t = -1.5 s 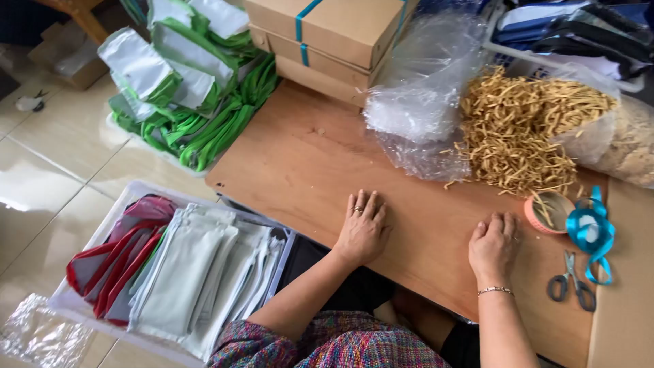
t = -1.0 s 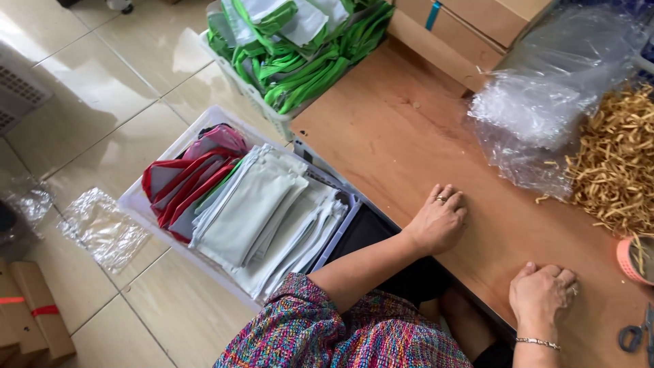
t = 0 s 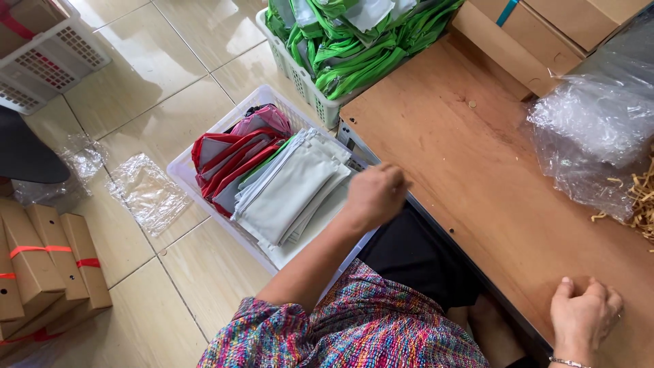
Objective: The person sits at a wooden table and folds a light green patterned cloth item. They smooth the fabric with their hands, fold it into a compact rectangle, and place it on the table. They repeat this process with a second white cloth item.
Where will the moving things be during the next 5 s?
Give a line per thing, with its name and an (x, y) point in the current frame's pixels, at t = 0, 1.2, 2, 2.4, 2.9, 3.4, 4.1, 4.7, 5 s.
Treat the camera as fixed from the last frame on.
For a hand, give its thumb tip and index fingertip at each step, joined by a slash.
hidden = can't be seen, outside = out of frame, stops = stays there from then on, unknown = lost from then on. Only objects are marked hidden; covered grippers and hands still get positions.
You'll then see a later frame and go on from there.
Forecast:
white zip pouch with mint-green patterned side: (289, 193) (374, 216) (562, 311) (538, 296) (531, 289) (531, 292) (519, 292) (587, 299) (560, 294)
left hand: (409, 183)/(397, 186) (404, 199)/(406, 192) (540, 313)/(577, 290) (546, 318)/(556, 275) (541, 312)/(558, 274) (537, 312)/(556, 275) (534, 314)/(555, 279) (640, 269)/(642, 258) (619, 306)/(621, 308)
right hand: (567, 282)/(591, 282) (410, 215)/(412, 204) (534, 298)/(574, 285) (573, 329)/(622, 342) (571, 317)/(628, 320) (558, 303)/(615, 303) (586, 314)/(608, 297) outside outside/(653, 331)

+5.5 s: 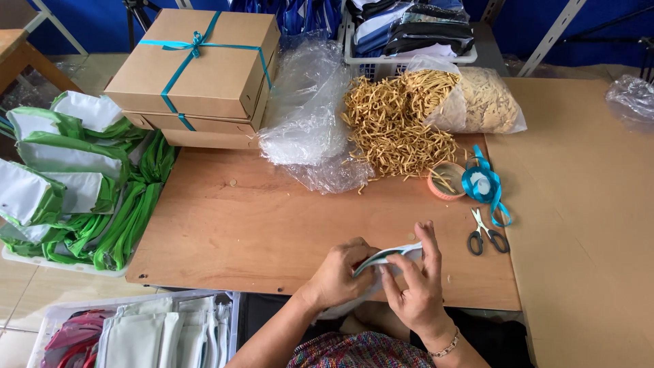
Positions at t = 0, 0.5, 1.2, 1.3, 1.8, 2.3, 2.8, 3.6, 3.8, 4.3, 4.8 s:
white zip pouch with mint-green patterned side: (376, 268) (382, 283) (396, 297) (396, 301) (398, 304) (410, 304) (404, 297) (382, 279) (388, 271) (409, 251) (395, 262)
left hand: (367, 270)/(385, 259) (401, 291)/(402, 271) (391, 257)/(408, 234) (386, 249)/(407, 234) (383, 271)/(382, 271) (390, 249)/(393, 258) (384, 246)/(386, 251) (395, 239)/(399, 242) (397, 252)/(381, 231) (383, 247)/(368, 261) (373, 235)/(366, 242)
right hand: (384, 268)/(388, 258) (390, 266)/(393, 250) (408, 257)/(395, 255) (402, 256)/(394, 260) (401, 271)/(419, 289) (410, 252)/(413, 270) (417, 242)/(424, 263) (405, 247)/(393, 242) (413, 244)/(418, 251) (442, 241)/(437, 252) (432, 240)/(431, 248)

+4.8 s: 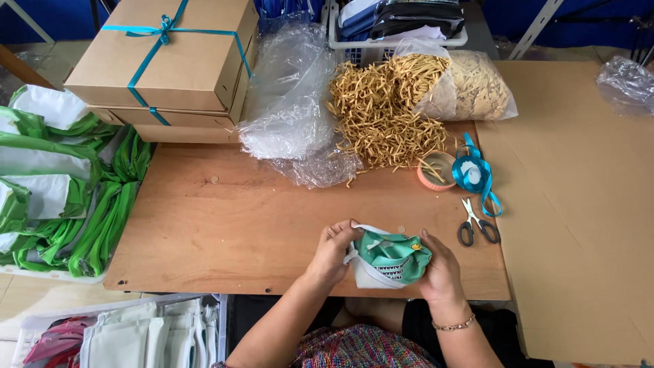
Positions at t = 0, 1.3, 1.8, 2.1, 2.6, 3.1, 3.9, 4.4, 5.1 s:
white zip pouch with mint-green patterned side: (386, 258) (395, 273) (383, 261) (388, 265) (371, 241) (389, 231) (393, 242) (399, 238) (388, 243)
left hand: (363, 231)/(356, 238) (369, 243)/(366, 258) (373, 226)/(372, 236) (378, 225)/(380, 243) (352, 218)/(353, 232) (371, 234)/(370, 230) (369, 244)/(371, 236) (396, 258)/(392, 250) (369, 230)/(364, 230)
right hand: (423, 233)/(422, 242) (407, 231)/(418, 255) (400, 227)/(397, 236) (397, 227)/(399, 242) (380, 244)/(392, 247) (401, 237)/(408, 240) (415, 241)/(417, 245) (419, 242)/(424, 246) (391, 260)/(398, 260)

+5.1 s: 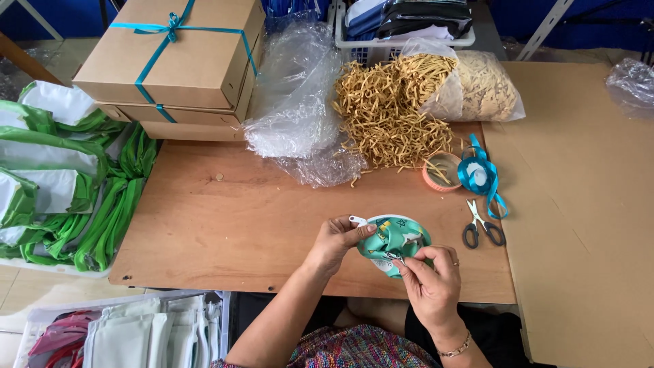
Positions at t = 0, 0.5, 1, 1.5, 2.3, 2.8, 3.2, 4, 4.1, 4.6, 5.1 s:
white zip pouch with mint-green patterned side: (393, 243) (399, 239) (398, 236) (402, 264) (393, 259) (389, 262) (391, 272) (400, 277) (401, 278) (399, 283) (385, 261)
left hand: (374, 230)/(369, 230) (363, 229)/(365, 230) (393, 260)/(396, 253) (377, 237)/(378, 231) (392, 254)/(381, 241) (379, 251)/(373, 256) (394, 268)/(395, 262) (403, 287)/(399, 271) (393, 284)/(389, 276) (396, 276)/(399, 270) (383, 252)/(389, 249)
right hand: (396, 260)/(403, 261) (430, 249)/(435, 245) (414, 251)/(414, 229) (425, 253)/(427, 261) (420, 251)/(421, 253) (416, 253)/(414, 257) (416, 246)/(413, 249) (414, 252)/(412, 267) (416, 253)/(417, 268) (415, 250)/(417, 265) (397, 265)/(410, 245)

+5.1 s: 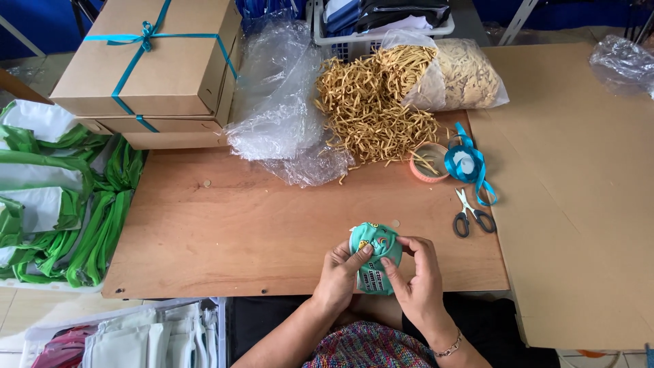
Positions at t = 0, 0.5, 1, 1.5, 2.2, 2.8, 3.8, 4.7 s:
white zip pouch with mint-green patterned side: (374, 258) (381, 266) (373, 261) (378, 272) (373, 268) (366, 276) (363, 267) (377, 273)
left hand: (372, 249)/(377, 246) (361, 246)/(363, 250) (366, 246)/(371, 246) (377, 254)/(371, 257) (390, 256)/(391, 261) (382, 264)/(374, 257) (365, 251)/(363, 259) (385, 270)/(382, 264)
right hand: (385, 261)/(398, 240) (393, 257)/(401, 255) (394, 258)/(400, 240) (395, 262)/(400, 265) (393, 251)/(388, 256) (390, 259)/(390, 267) (383, 257)/(383, 256) (398, 257)/(396, 263)

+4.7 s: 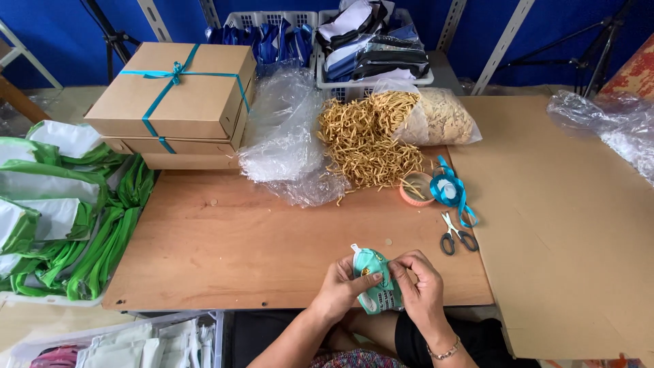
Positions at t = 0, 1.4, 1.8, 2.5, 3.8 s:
white zip pouch with mint-green patterned side: (375, 279) (376, 288) (359, 276) (381, 258) (391, 279)
left hand: (382, 276)/(379, 272) (385, 290)/(383, 275) (372, 269)/(367, 267) (357, 261)/(347, 244) (377, 286)/(364, 263)
right hand: (394, 263)/(392, 270) (397, 276)/(394, 276) (394, 281)/(397, 267) (420, 268)/(420, 278) (440, 262)/(433, 273)

